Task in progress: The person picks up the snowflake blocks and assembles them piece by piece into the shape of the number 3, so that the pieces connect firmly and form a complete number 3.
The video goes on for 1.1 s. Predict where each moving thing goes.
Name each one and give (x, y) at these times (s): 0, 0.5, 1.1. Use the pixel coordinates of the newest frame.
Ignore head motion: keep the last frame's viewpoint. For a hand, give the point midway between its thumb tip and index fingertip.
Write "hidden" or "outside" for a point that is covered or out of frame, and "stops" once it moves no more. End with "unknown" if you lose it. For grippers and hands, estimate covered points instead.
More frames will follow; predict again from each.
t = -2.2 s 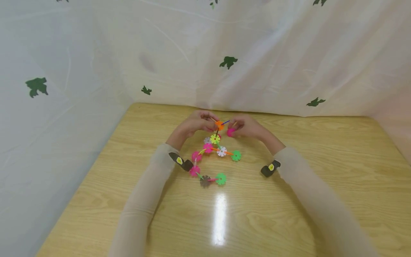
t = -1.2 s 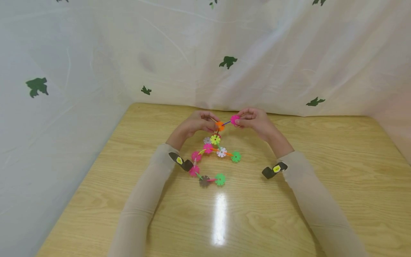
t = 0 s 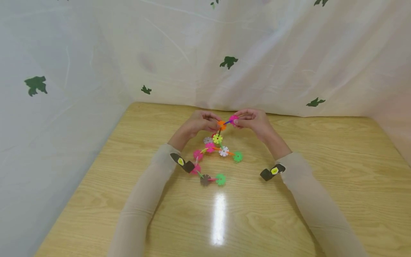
multicolored snowflake block assembly: (210, 148) (214, 155) (211, 164)
pink snowflake block: (234, 120) (231, 122) (223, 127)
right hand: (235, 119) (233, 120) (226, 124)

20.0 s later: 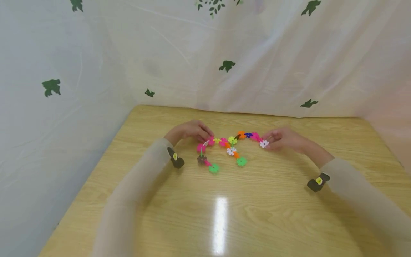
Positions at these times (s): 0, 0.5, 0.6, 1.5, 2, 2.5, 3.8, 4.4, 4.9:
multicolored snowflake block assembly: (224, 143) (227, 142) (226, 142) (226, 142) (230, 142) (243, 141) (246, 140) (246, 140) (250, 138)
pink snowflake block: (256, 137) (261, 147) (261, 147) (261, 147) (265, 148) (277, 153) (277, 157) (278, 158) (278, 161)
red snowflake block: (259, 141) (263, 152) (264, 152) (264, 152) (268, 152) (279, 159) (279, 164) (279, 164) (276, 167)
white snowflake block: (264, 143) (266, 157) (266, 157) (266, 156) (271, 157) (280, 165) (279, 169) (279, 170) (274, 173)
left hand: (212, 138) (217, 133) (217, 132) (199, 144) (204, 141) (217, 133) (212, 135) (217, 140) (221, 133)
right hand: (264, 144) (268, 155) (267, 152) (258, 140) (263, 142) (275, 149) (267, 143) (266, 145) (272, 148)

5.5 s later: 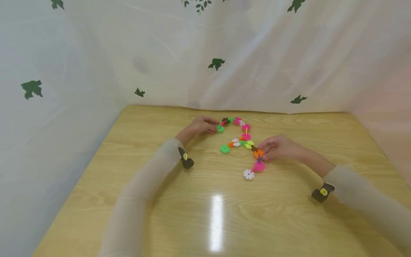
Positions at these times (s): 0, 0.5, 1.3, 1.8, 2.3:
pink snowflake block: (259, 166) (248, 169) (244, 170) stops
red snowflake block: (254, 171) (242, 171) stops
white snowflake block: (249, 174) (236, 174) (230, 173) stops
right hand: (261, 154) (254, 158) stops

